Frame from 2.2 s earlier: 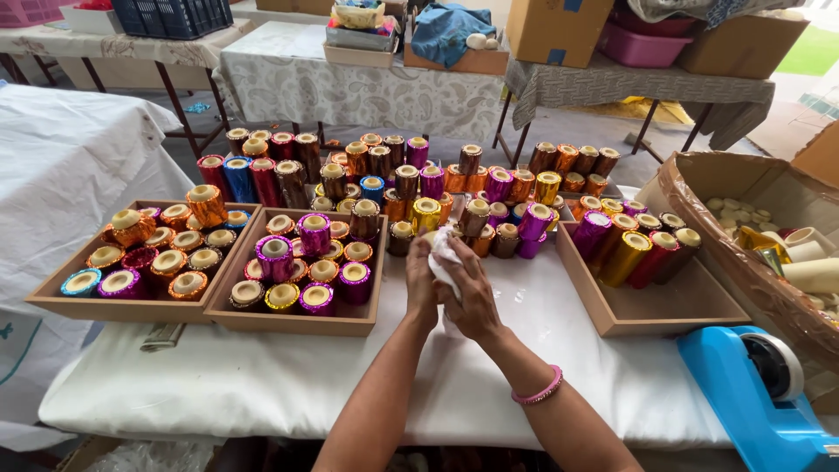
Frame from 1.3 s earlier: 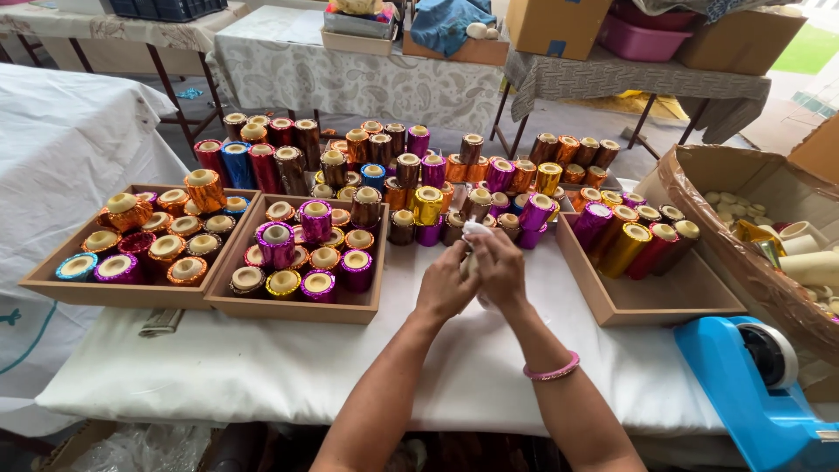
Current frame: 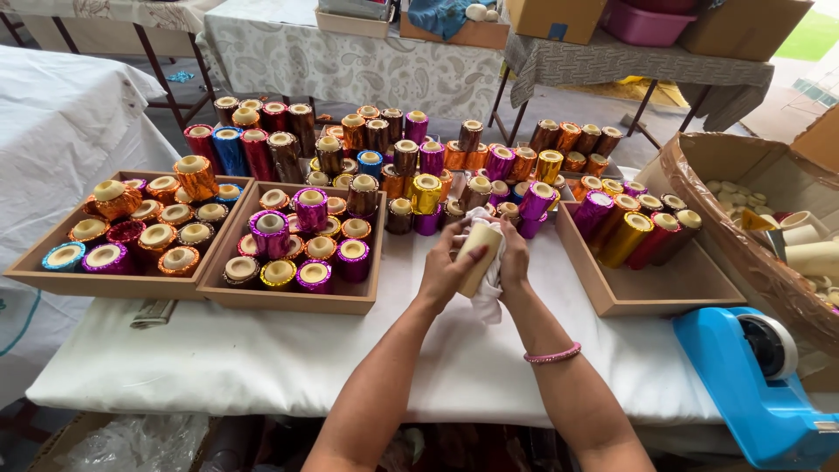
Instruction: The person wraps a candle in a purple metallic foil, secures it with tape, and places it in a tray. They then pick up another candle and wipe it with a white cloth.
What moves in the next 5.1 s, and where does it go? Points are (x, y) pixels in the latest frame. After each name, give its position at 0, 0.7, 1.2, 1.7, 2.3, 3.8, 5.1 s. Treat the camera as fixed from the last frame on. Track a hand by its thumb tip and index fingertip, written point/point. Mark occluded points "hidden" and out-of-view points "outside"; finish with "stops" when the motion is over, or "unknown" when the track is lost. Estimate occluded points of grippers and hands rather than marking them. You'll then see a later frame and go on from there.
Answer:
cream pillar candle: (477, 258) (471, 268) (445, 237) (450, 239) hidden (457, 261) (462, 266)
white wiping cloth: (490, 269) (492, 238) (453, 237) (444, 239) (462, 228) (477, 233) (477, 229)
left hand: (486, 250)/(472, 222) (482, 250)/(475, 231) (438, 231)/(444, 218) (439, 230)/(455, 227) (443, 231)/(454, 225) (454, 235)/(463, 222) (453, 231)/(465, 229)
right hand: (507, 218)/(486, 218) (486, 224)/(490, 226) (440, 270)/(436, 249) (443, 263)/(436, 245) (443, 260)/(438, 237) (459, 244)/(459, 234) (465, 241)/(468, 223)

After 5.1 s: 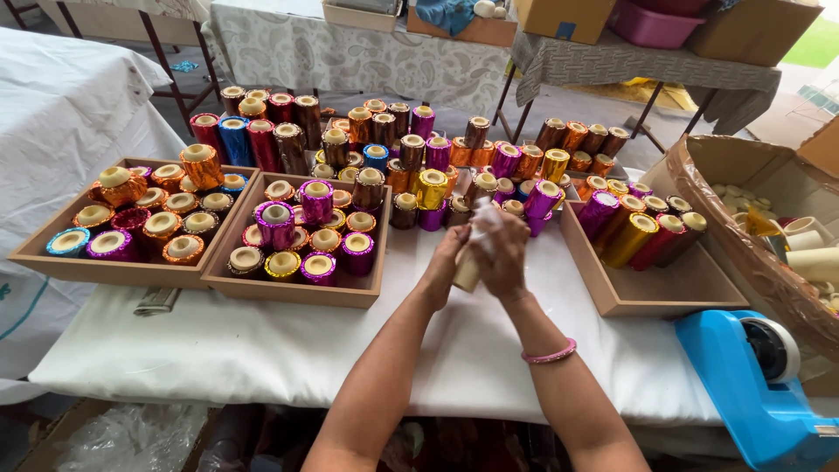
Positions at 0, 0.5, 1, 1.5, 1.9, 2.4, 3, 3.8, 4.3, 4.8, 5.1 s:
cream pillar candle: (468, 264) (463, 266) (459, 263) (469, 241) (459, 243) (458, 249) (464, 238) (465, 255) (466, 254) (463, 256) (455, 259)
white wiping cloth: (485, 227) (475, 235) (470, 232) (458, 246) (460, 248) (482, 236) (446, 241) (505, 229) (506, 224) (505, 227) (458, 237)
left hand: (460, 229)/(471, 227) (450, 233)/(466, 227) (450, 235)/(464, 228) (447, 230)/(458, 227) (452, 237)/(459, 228) (453, 228)/(461, 225) (442, 227)/(457, 228) (462, 231)/(474, 238) (464, 231)/(470, 237) (464, 234)/(468, 240) (444, 229)/(453, 225)
right hand: (473, 238)/(476, 221) (461, 245)/(466, 223) (456, 249)/(461, 227) (440, 265)/(446, 240) (449, 263)/(453, 242) (468, 251)/(470, 231) (447, 263)/(446, 243) (497, 227)/(494, 212) (491, 230)/(497, 209) (488, 234)/(492, 217) (456, 249)/(455, 232)

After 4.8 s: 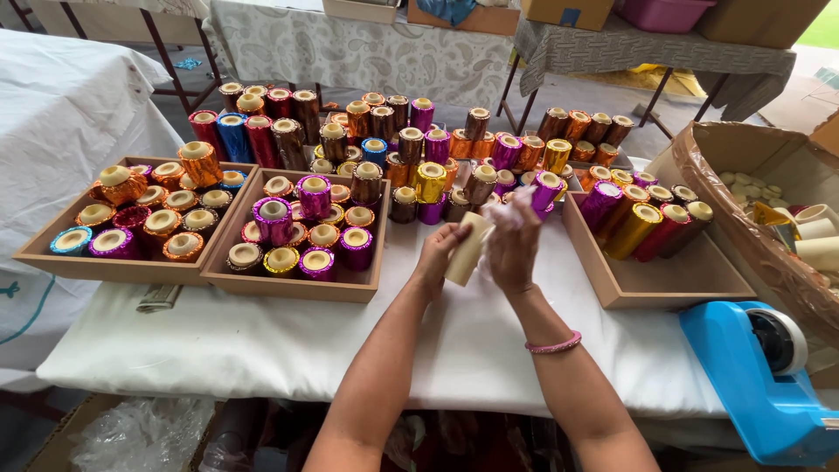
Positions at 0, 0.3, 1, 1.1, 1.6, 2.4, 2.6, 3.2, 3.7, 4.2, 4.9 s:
cream pillar candle: (467, 249) (459, 253) (465, 247) (458, 242) (440, 235) (434, 229) (437, 236) (466, 225) (454, 215) (458, 228) (480, 233)
white wiping cloth: (509, 220) (462, 230) (504, 222) (482, 230) (475, 236) (452, 239) (457, 233) (481, 251) (473, 228) (492, 227) (501, 245)
left hand: (468, 228)/(472, 233) (448, 223)/(457, 218) (462, 222)/(472, 228) (446, 218)/(462, 221) (430, 215)/(445, 212) (429, 211)/(432, 208) (415, 209)/(425, 209) (476, 237)/(458, 208) (452, 215)/(459, 206) (445, 210)/(455, 201) (488, 248)/(464, 213)
right hand: (492, 227)/(495, 209) (459, 243)/(458, 225) (493, 225)/(491, 210) (468, 247)/(465, 230) (456, 260)/(462, 227) (443, 260)/(444, 234) (451, 252)/(446, 224) (492, 211)/(489, 199) (451, 264)/(462, 227) (486, 233)/(499, 206) (504, 212)/(501, 211)

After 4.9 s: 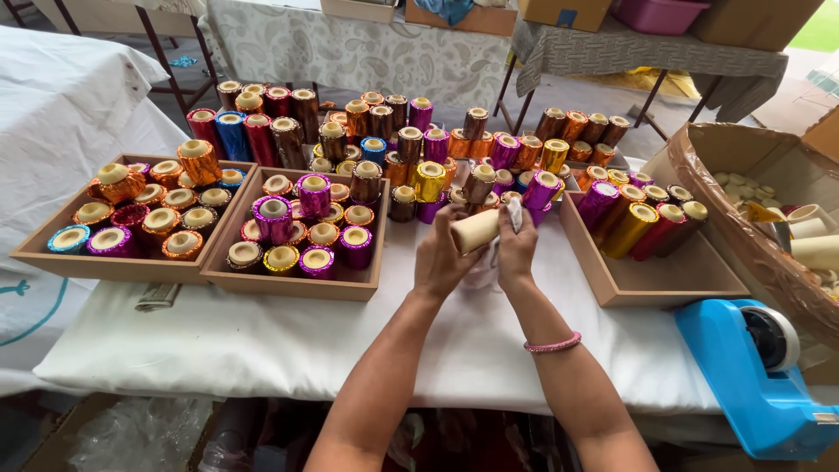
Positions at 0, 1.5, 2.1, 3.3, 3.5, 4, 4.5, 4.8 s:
cream pillar candle: (477, 231) (459, 237) (462, 233) (467, 251) (451, 239) (457, 241) (471, 247) hidden
white wiping cloth: (498, 243) (455, 239) (456, 242) (510, 218) (496, 223) (504, 228) (516, 226) (446, 243)
left hand: (485, 246)/(461, 211) (438, 214)/(453, 218) (439, 218)/(456, 221) (467, 228)/(469, 228) (443, 217)/(449, 219) (451, 218)/(456, 220) (476, 229)/(475, 228) (444, 218)/(455, 220)
right hand: (502, 210)/(498, 209) (438, 254)/(457, 215) (441, 257)/(452, 220) (489, 220)/(508, 194) (475, 228)/(498, 197) (502, 214)/(526, 197) (519, 214)/(532, 195) (443, 251)/(454, 212)

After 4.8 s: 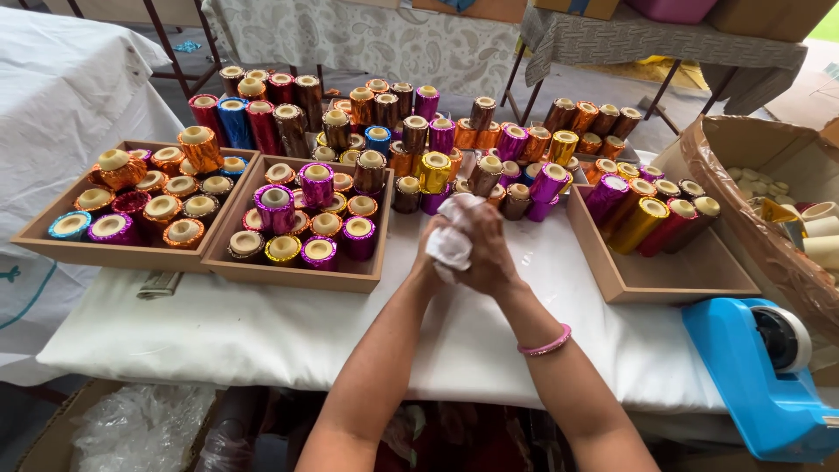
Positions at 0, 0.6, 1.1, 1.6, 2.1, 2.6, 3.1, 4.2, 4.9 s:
cream pillar candle: hidden hidden hidden (455, 225) (458, 227) (456, 236) (460, 234) (456, 233) (464, 251)
white wiping cloth: (452, 237) (470, 230) (464, 235) (445, 251) (466, 238) (482, 232) (491, 229) (477, 237) (481, 227)
right hand: (448, 246)/(460, 206) (456, 237)/(473, 203) (446, 252)/(453, 215) (441, 259)/(449, 223) (447, 253)/(460, 215) (477, 243)/(475, 213) (478, 233)/(492, 204) (466, 242)/(479, 211) (463, 226)/(468, 200)

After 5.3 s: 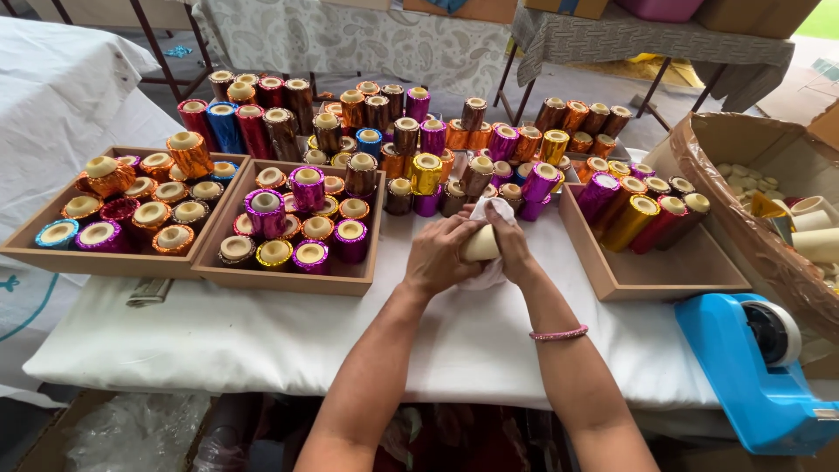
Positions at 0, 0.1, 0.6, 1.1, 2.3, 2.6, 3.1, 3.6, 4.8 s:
cream pillar candle: (481, 244) (480, 243) (451, 231) (423, 219) (466, 251) (474, 227) (481, 250) (468, 224) (483, 235)
white wiping cloth: (490, 249) (490, 251) (480, 239) (454, 265) (482, 241) (503, 238) (527, 225) (492, 236) (484, 270)
left hand: (481, 262)/(480, 221) (482, 264)/(481, 222) (472, 246)/(456, 218) (427, 205)/(407, 184) (458, 215)/(452, 220) (465, 218)/(443, 215) (488, 243)/(474, 206) (436, 208)/(441, 218) (486, 259)/(485, 220)
right hand: (488, 206)/(465, 210) (489, 205)/(463, 208) (465, 228)/(461, 208) (450, 231)/(436, 236) (457, 267)/(453, 230) (500, 200)/(496, 199) (521, 209)/(524, 205) (484, 222)/(483, 207) (484, 216)/(462, 215)

